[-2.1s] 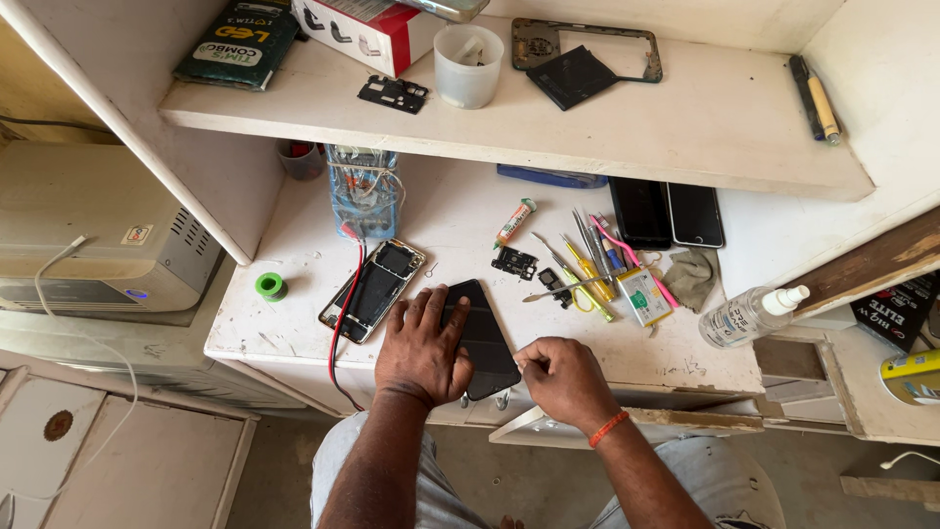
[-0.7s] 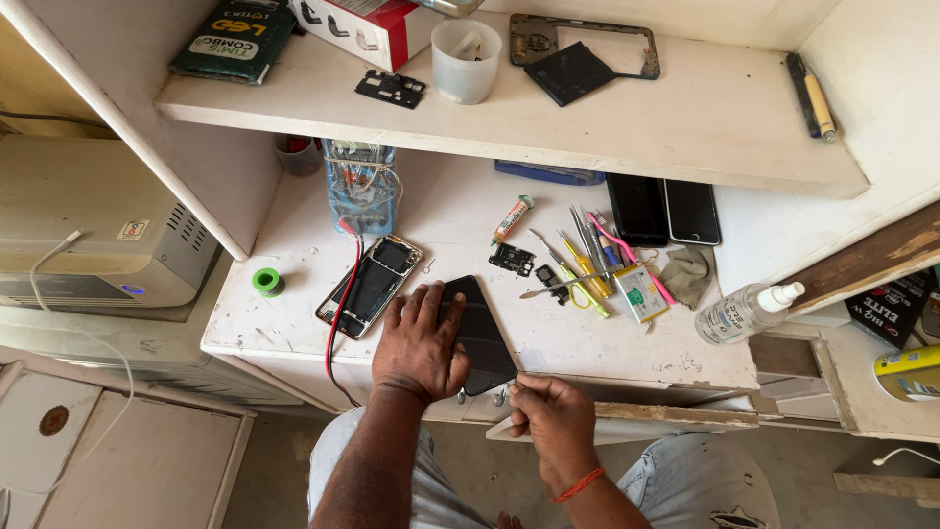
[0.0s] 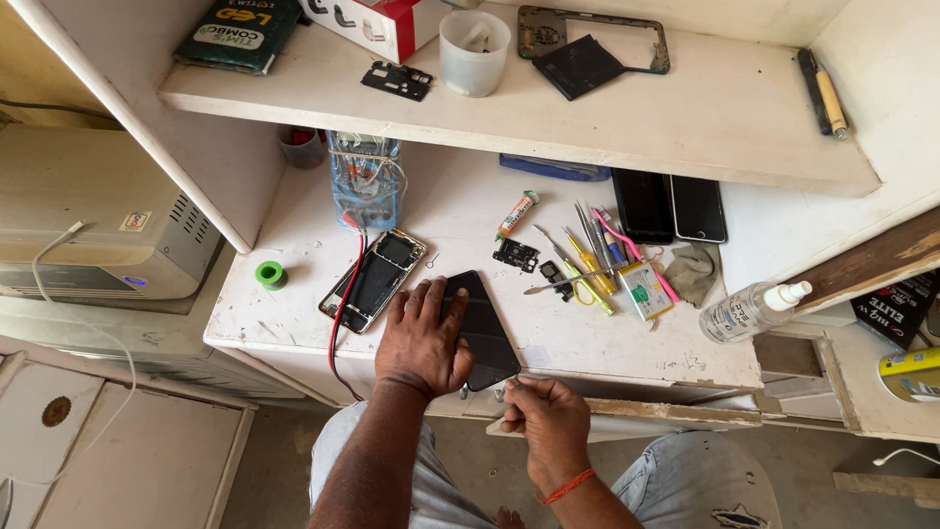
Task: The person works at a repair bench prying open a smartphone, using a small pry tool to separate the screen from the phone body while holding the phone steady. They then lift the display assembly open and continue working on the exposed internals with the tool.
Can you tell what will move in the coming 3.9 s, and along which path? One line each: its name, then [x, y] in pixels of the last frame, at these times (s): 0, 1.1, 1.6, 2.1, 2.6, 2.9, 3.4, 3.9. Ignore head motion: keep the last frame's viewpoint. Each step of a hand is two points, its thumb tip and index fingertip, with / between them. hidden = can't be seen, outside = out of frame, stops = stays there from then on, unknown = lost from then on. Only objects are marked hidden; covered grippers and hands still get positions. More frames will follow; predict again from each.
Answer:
small thin metal pry blade: [513, 379] [487, 271] [485, 273] stops
right hand: [511, 387]/[513, 383] [497, 272]/[492, 268] [493, 276]/[489, 270] [492, 280]/[489, 274] [492, 282]/[488, 276] [492, 288]/[488, 282] [491, 279]/[488, 278] [489, 278]/[487, 269]

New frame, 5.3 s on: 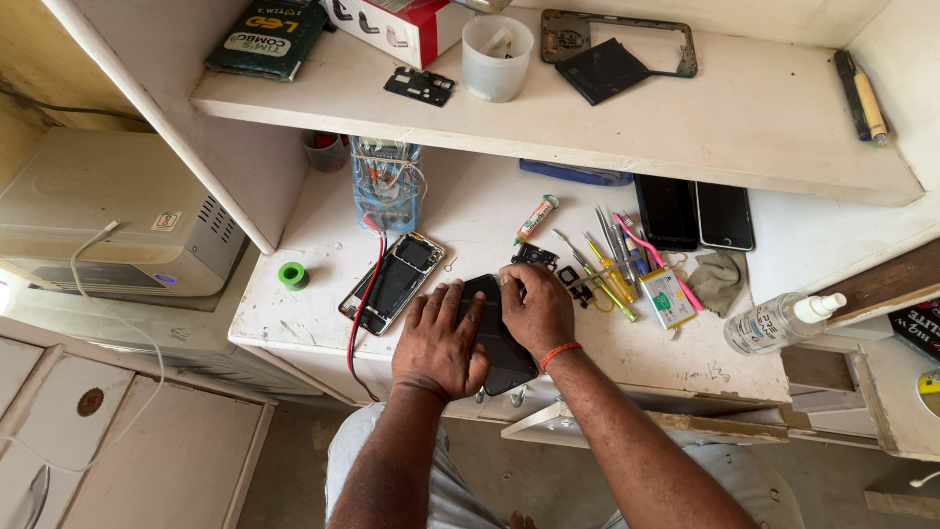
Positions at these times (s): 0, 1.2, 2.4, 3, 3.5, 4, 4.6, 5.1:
small thin metal pry blade: [498, 278] [504, 303] [523, 345] [534, 372] [530, 381] [511, 386] stops
right hand: [506, 278]/[505, 277] [514, 305]/[507, 306] [523, 345]/[528, 346] [539, 369]/[539, 373] [531, 385]/[532, 381] [513, 392]/[511, 389] stops

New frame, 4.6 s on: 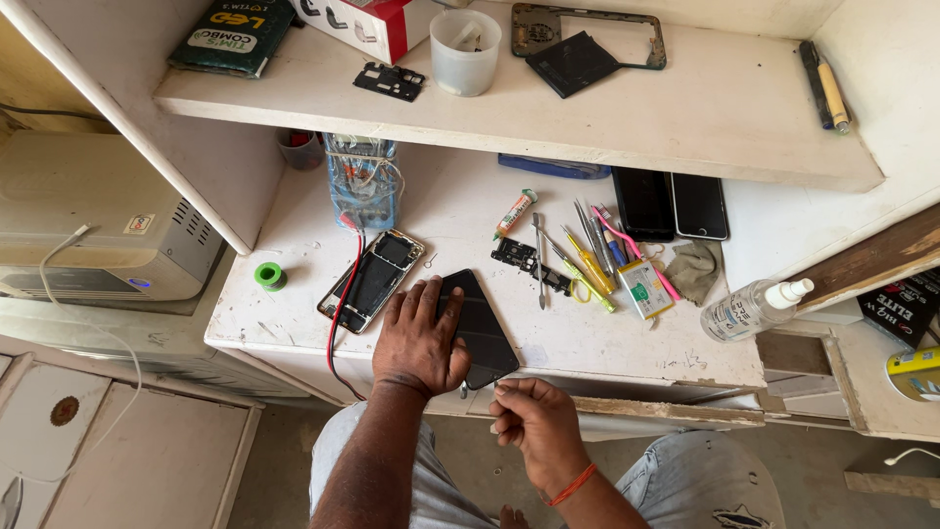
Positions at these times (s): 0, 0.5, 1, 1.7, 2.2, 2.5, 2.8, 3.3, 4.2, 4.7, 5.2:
small thin metal pry blade: [496, 385] [497, 385] [487, 389] [494, 386] [527, 325] [495, 286] [485, 275] stops
right hand: [503, 392]/[498, 390] [499, 394]/[498, 390] [487, 398]/[485, 396] [499, 398]/[500, 393] [531, 334]/[534, 331] [502, 294]/[501, 285] [492, 279]/[490, 276] [493, 275]/[488, 271] [494, 276]/[489, 272] stops

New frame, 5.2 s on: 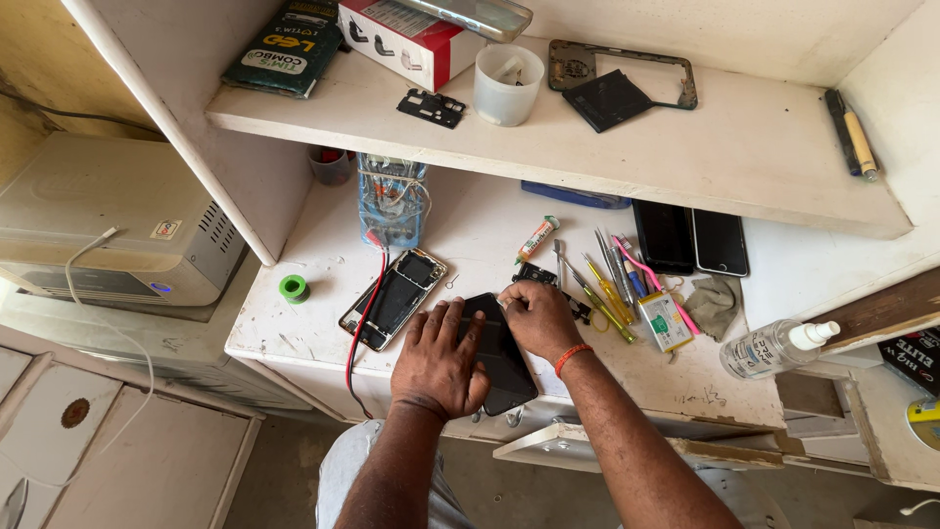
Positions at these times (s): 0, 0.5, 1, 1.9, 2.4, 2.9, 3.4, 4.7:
small thin metal pry blade: [499, 300] [500, 303] [498, 309] [511, 359] [520, 378] [526, 395] [525, 403] [546, 371]
left hand: [475, 369]/[475, 309] [474, 369]/[474, 309] [470, 370]/[469, 310] [462, 373]/[460, 314] [460, 373]/[460, 315] [460, 373]/[460, 315] [460, 371]/[459, 314] [502, 414]/[462, 314]
right hand: [506, 303]/[501, 303] [509, 305]/[501, 305] [505, 312]/[501, 312] [516, 359]/[513, 359] [522, 374]/[521, 378] [533, 394]/[530, 393] [528, 413]/[526, 405] [556, 379]/[549, 372]

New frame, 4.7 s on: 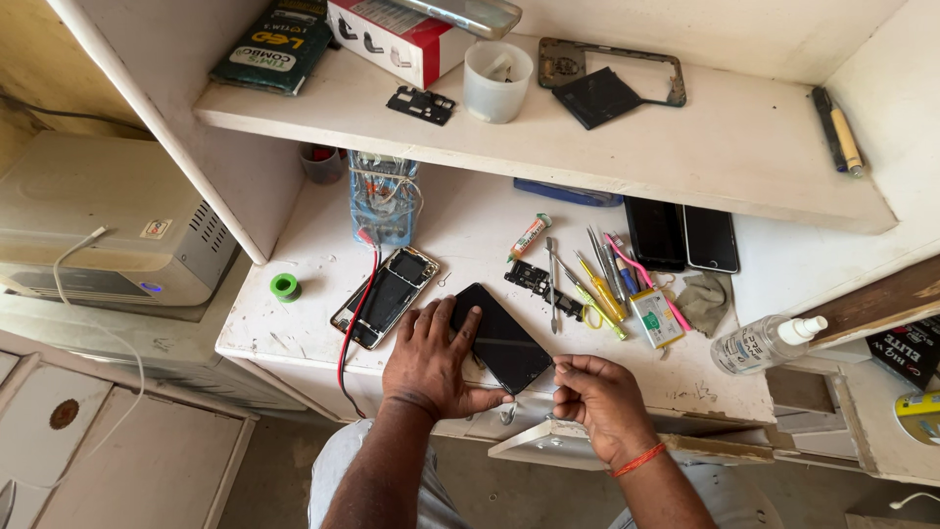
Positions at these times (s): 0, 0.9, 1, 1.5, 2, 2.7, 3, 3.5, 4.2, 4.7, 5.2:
small thin metal pry blade: [554, 361] [544, 378] [543, 378] [540, 381] [536, 385] [538, 391] [564, 389] [567, 378] [572, 362] stops
left hand: [512, 404]/[471, 305] [511, 416]/[471, 306] [512, 414]/[471, 305] [512, 413]/[470, 305] [513, 413]/[473, 307] [515, 392]/[472, 307] [507, 371]/[474, 307] [482, 367]/[476, 303] [501, 369]/[477, 310] stops
right hand: [563, 370]/[556, 363] [553, 387]/[547, 381] [551, 387]/[545, 379] [547, 389]/[542, 382] [546, 388]/[543, 382] [545, 394]/[541, 390] [566, 395]/[563, 381] [531, 419]/[528, 410] [579, 368]/[577, 358] [581, 370]/[582, 361] [580, 377]/[582, 361]

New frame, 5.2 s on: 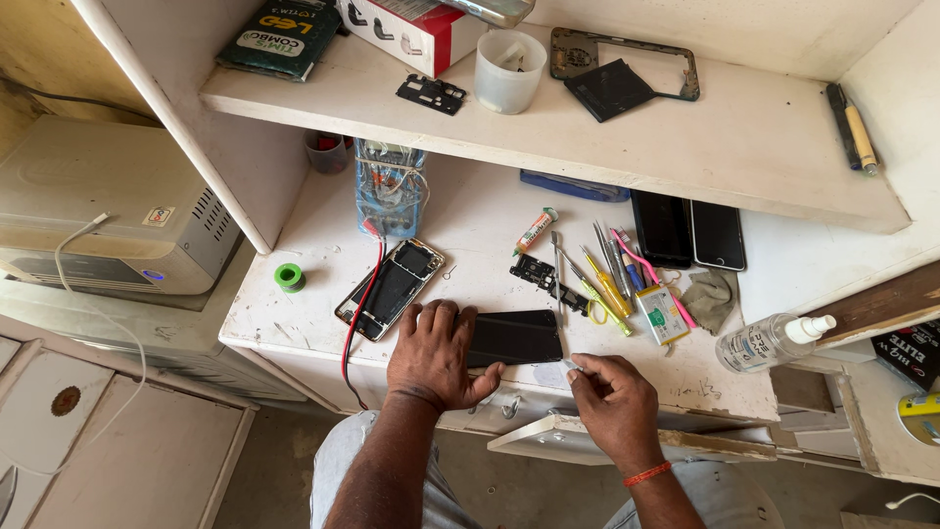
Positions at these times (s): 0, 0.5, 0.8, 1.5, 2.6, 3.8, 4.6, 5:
small thin metal pry blade: [570, 363] [566, 359] [563, 357] [562, 365] [567, 353] [572, 355] [572, 330] [567, 327]
right hand: [572, 373]/[575, 358] [571, 366]/[572, 354] [566, 361]/[567, 349] [562, 383]/[563, 372] [577, 352]/[574, 348] [583, 363]/[579, 353] [582, 340]/[585, 328] [575, 334]/[575, 325]

